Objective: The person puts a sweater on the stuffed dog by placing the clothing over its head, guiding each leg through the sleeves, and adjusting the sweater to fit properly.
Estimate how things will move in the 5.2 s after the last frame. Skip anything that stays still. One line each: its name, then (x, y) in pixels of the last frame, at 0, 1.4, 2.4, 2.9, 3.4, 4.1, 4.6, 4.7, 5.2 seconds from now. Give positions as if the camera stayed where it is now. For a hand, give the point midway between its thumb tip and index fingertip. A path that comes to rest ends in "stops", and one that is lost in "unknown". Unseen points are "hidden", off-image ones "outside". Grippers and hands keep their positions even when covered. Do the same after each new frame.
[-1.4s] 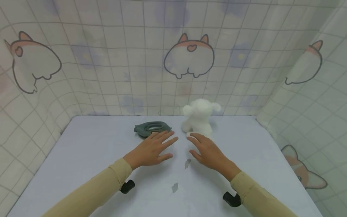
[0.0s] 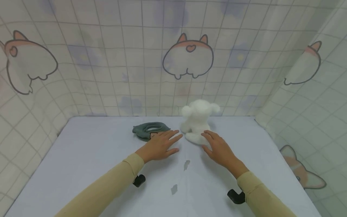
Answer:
left hand: (180, 142) (188, 134) (190, 132) (189, 131) (187, 131) (185, 126) (183, 124) (182, 125) (182, 129)
right hand: (200, 139) (205, 132) (201, 129) (200, 128) (202, 128) (204, 127) (202, 128) (201, 128) (198, 130)

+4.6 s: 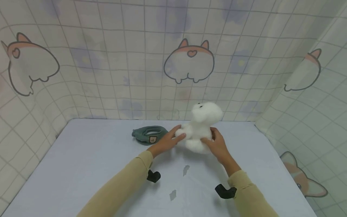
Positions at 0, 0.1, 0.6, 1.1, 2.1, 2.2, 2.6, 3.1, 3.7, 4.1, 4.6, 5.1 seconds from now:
white stuffed dog: (200, 128) (200, 128) (196, 130) (196, 131) (196, 125) (197, 125) (199, 126) (201, 126) (195, 127) (190, 128) (188, 132) (189, 134)
left hand: (183, 128) (182, 129) (182, 132) (183, 132) (188, 132) (189, 133) (190, 136) (188, 130) (186, 129) (184, 133) (183, 135) (183, 136)
right hand: (202, 132) (201, 133) (198, 134) (195, 134) (193, 130) (193, 129) (195, 129) (198, 130) (193, 132) (190, 133) (190, 136) (190, 138)

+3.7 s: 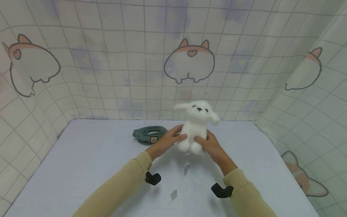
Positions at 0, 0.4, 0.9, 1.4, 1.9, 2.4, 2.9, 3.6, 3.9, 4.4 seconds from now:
white stuffed dog: (196, 127) (190, 128) (189, 132) (190, 133) (190, 134) (190, 135) (189, 137) stops
left hand: (186, 129) (185, 133) (183, 135) (183, 136) (184, 135) (183, 136) (182, 137) (179, 137) (172, 136) (162, 135)
right hand: (194, 132) (191, 133) (190, 136) (190, 138) (191, 136) (192, 138) (192, 141) (193, 141) (195, 141) (197, 142)

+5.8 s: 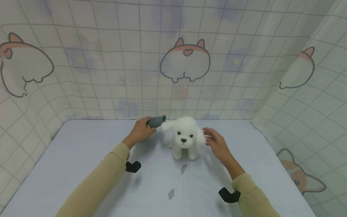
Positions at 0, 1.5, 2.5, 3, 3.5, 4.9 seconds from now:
small green sweater: (155, 122) (182, 113) (197, 122) (192, 124) (188, 129) (184, 139)
left hand: (155, 124) (181, 115) (200, 122) (187, 113) (185, 119) (182, 127)
right hand: (203, 132) (197, 126) (207, 122) (204, 112) (194, 120) (191, 128)

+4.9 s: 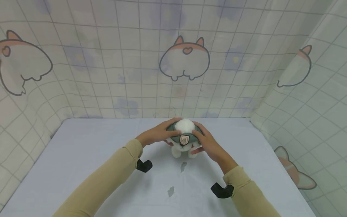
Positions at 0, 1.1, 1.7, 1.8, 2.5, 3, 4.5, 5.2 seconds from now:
small green sweater: (185, 137) (185, 142) (185, 144) (185, 145) (186, 148) stops
left hand: (182, 125) (179, 128) (179, 129) (179, 129) (180, 130) (179, 127) (177, 131) (177, 133)
right hand: (190, 125) (192, 129) (191, 130) (191, 130) (193, 131) (195, 129) (195, 133) (196, 135)

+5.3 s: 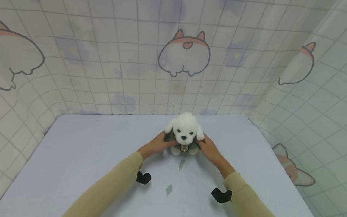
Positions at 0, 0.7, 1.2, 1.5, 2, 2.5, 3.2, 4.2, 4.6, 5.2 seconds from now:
white stuffed dog: (184, 133) (184, 133) (184, 131) (187, 129) (185, 136) (181, 148) stops
small green sweater: (184, 146) (185, 146) (182, 142) (180, 136) (175, 138) (177, 147) (178, 148) (180, 150) stops
right hand: (194, 132) (192, 134) (193, 133) (196, 127) (193, 126) (183, 136) (183, 130) (188, 134) (185, 135) (182, 136)

